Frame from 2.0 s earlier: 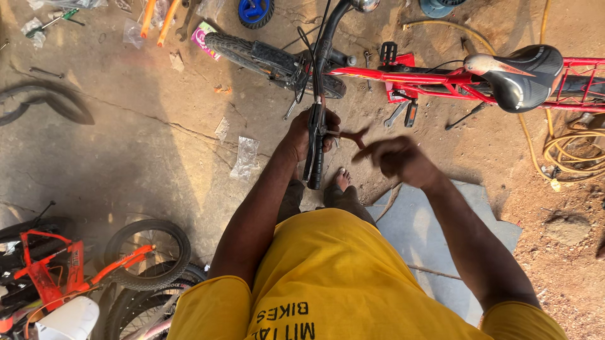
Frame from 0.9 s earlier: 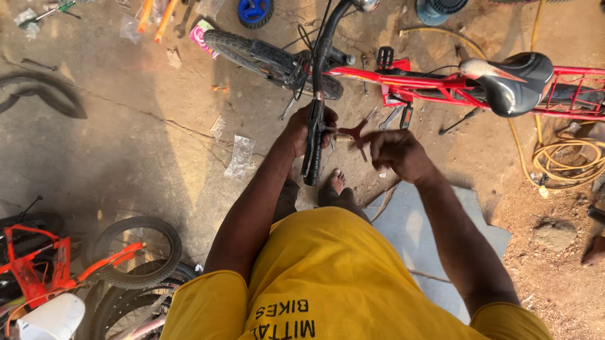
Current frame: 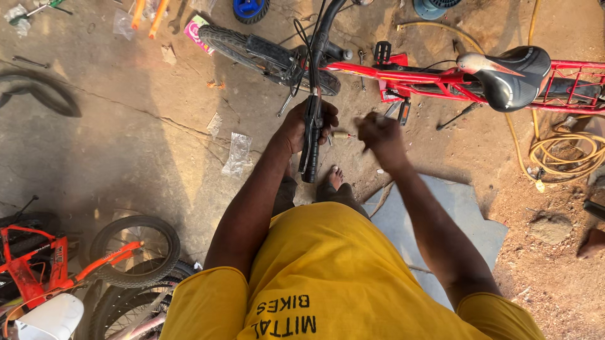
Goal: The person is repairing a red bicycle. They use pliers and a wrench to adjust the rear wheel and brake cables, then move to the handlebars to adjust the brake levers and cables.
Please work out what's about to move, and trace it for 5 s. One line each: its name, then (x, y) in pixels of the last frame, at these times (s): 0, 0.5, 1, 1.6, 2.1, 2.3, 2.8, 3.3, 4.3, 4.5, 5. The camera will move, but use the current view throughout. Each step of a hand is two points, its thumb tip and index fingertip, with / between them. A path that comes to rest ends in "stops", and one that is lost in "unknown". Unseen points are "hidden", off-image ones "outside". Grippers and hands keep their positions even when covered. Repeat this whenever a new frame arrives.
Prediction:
red Y-shaped hex wrench: (371, 130) (340, 140) (334, 135) (342, 138) (389, 131) (386, 134) (349, 143) (338, 140) (324, 149) stops
black brake lever: (306, 147) (308, 145) (307, 145) (308, 146) (345, 123) (345, 123) (340, 115) (335, 111) (333, 110) (332, 109) (337, 109)
left hand: (317, 96)/(333, 113) (319, 98)/(334, 109) (317, 96)/(327, 106) (316, 96)/(334, 108) (339, 116)/(331, 117) (328, 99)/(329, 117) (319, 93)/(333, 114) (319, 93)/(334, 112) (322, 96)/(334, 116) stops
right hand: (356, 127)/(353, 129) (324, 127)/(323, 118) (329, 125)/(325, 113) (327, 128)/(327, 121) (386, 118)/(381, 121) (368, 122)/(368, 116) (334, 132)/(330, 121) (322, 130)/(321, 119) (314, 127)/(320, 124) (312, 125)/(320, 124) (315, 115)/(330, 136)

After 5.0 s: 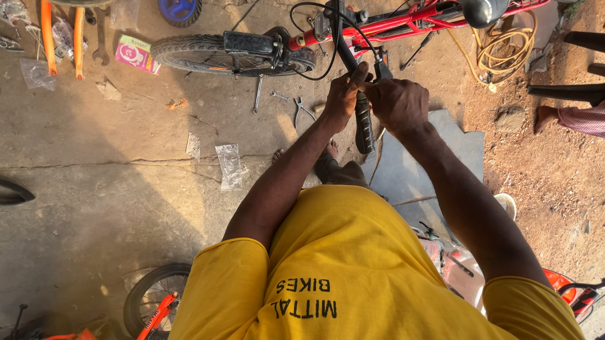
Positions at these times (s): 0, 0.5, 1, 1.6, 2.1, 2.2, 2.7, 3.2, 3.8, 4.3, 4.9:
red Y-shaped hex wrench: (388, 115) (390, 113) (400, 108) (461, 41) (426, 114) (421, 117) (307, 128) (115, 157) outside (56, 67) (117, 39)
small silver bolt: hidden hidden hidden hidden (391, 88) (398, 86) (266, 118) (91, 153) hidden hidden (86, 111)
left hand: (362, 68)/(372, 81) (362, 67)/(370, 81) (359, 68)/(369, 83) (354, 64)/(363, 77) (383, 94)/(379, 79) (394, 106)/(388, 83) (261, 132)/(253, 113) (97, 159)/(91, 152) outside/(7, 110) (10, 80)/(12, 83) (87, 107)/(91, 106)
right hand: (365, 86)/(385, 101) (370, 95)/(382, 92) (371, 92)/(377, 92) (445, 19)/(443, 33) (422, 67)/(413, 94) (419, 70)/(407, 102) (289, 96)/(277, 107) (94, 140)/(79, 129) outside (38, 58)/(43, 65) (111, 36)/(109, 26)

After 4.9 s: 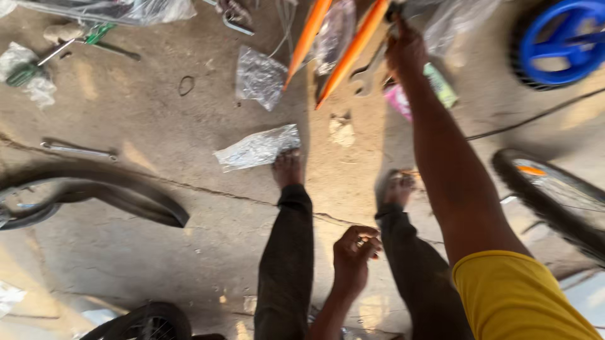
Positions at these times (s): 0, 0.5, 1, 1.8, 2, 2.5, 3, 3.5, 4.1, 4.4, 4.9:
red Y-shaped hex wrench: (397, 47) (456, 231) hidden hidden hidden hidden hidden hidden hidden hidden hidden
small silver bolt: (371, 246) (345, 242) hidden hidden hidden hidden hidden hidden hidden hidden hidden
small black plastic clamp: (394, 15) (446, 191) hidden hidden hidden hidden hidden hidden hidden hidden hidden
left hand: (375, 241)/(376, 235) (347, 234)/(349, 226) unknown
right hand: (389, 37)/(395, 17) (443, 211)/(443, 199) unknown

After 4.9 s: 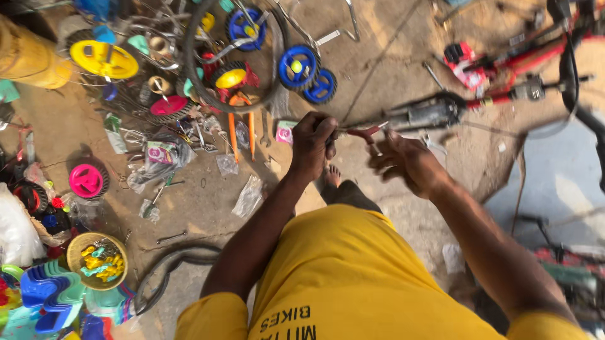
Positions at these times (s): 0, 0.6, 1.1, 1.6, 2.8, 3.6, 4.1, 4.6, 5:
red Y-shaped hex wrench: (366, 133) (399, 179) (387, 200) (413, 219) (601, 150) outside outside outside outside
small black plastic clamp: (332, 134) (364, 158) (352, 169) (373, 182) (553, 117) (594, 82) outside outside outside
left hand: (333, 121)/(333, 123) (371, 148)/(380, 147) (361, 157)/(370, 158) (383, 172)/(391, 176) (563, 116)/(565, 114) outside outside outside outside
right hand: (389, 133)/(368, 149) (397, 183)/(389, 170) (378, 200)/(378, 190) (397, 219)/(396, 213) (596, 160)/(584, 146) outside outside outside outside

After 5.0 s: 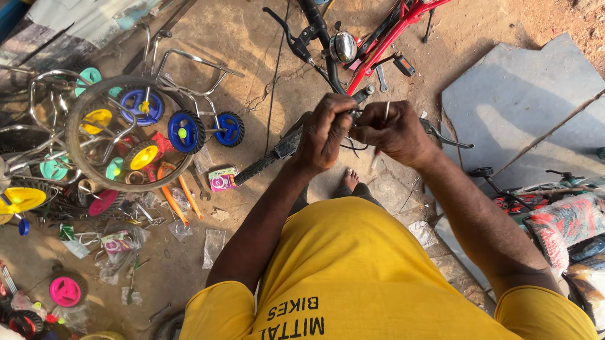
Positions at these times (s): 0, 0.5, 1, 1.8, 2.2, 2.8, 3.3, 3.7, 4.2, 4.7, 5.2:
red Y-shaped hex wrench: (381, 134) (368, 136) (366, 135) (370, 133) (379, 134) (375, 138) (388, 133) (416, 137) (432, 137) (435, 137) (431, 131)
small black plastic clamp: (355, 106) (345, 104) (339, 101) (348, 98) (346, 99) (350, 101) (354, 100) (381, 96) (412, 97) (411, 98) (403, 102)
left hand: (344, 117)/(352, 105) (348, 117)/(341, 93) (334, 113)/(331, 89) (344, 111)/(341, 87) (343, 110)/(340, 88) (347, 111)/(340, 89) (357, 109)/(352, 86) (380, 104)/(376, 83) (416, 105)/(409, 83) (421, 110)/(408, 82) (395, 98)/(392, 85)
right hand: (351, 131)/(359, 133) (359, 107)/(353, 119) (351, 111)/(350, 110) (361, 99)/(360, 108) (357, 113)/(357, 111) (363, 101)/(360, 114) (368, 109)/(367, 107) (399, 111)/(402, 110) (428, 100)/(418, 109) (425, 101)/(421, 101) (412, 98)/(413, 102)

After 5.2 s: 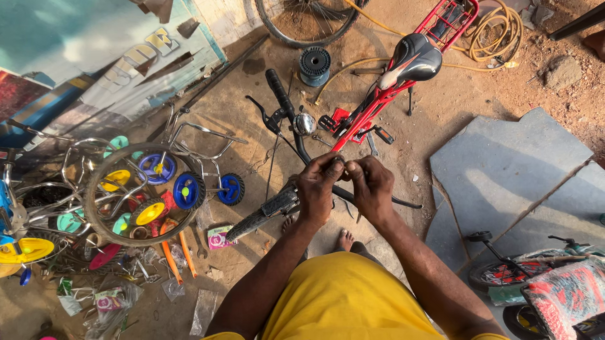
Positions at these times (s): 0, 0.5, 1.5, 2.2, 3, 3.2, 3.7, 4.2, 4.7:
red Y-shaped hex wrench: (365, 194) (353, 199) (352, 204) (356, 207) (355, 207) (349, 214) (353, 214) (361, 216) (361, 219)
small black plastic clamp: (343, 170) (327, 165) (325, 170) (333, 170) (327, 172) (327, 181) (325, 185) (332, 187) (336, 186)
left hand: (338, 166)/(338, 156) (324, 165)/(323, 157) (326, 178)/(320, 157) (332, 178)/(335, 158) (327, 179)/(331, 164) (322, 174)/(331, 169) (320, 178)/(324, 171) (327, 178)/(333, 172) (334, 175)/(334, 176)
right hand: (346, 167)/(349, 170) (333, 177)/(338, 173) (339, 173)/(338, 179) (350, 173)/(344, 180) (339, 181)/(341, 176) (331, 189)/(335, 186) (329, 185)/(333, 184) (342, 189)/(345, 183) (345, 187)/(344, 201)

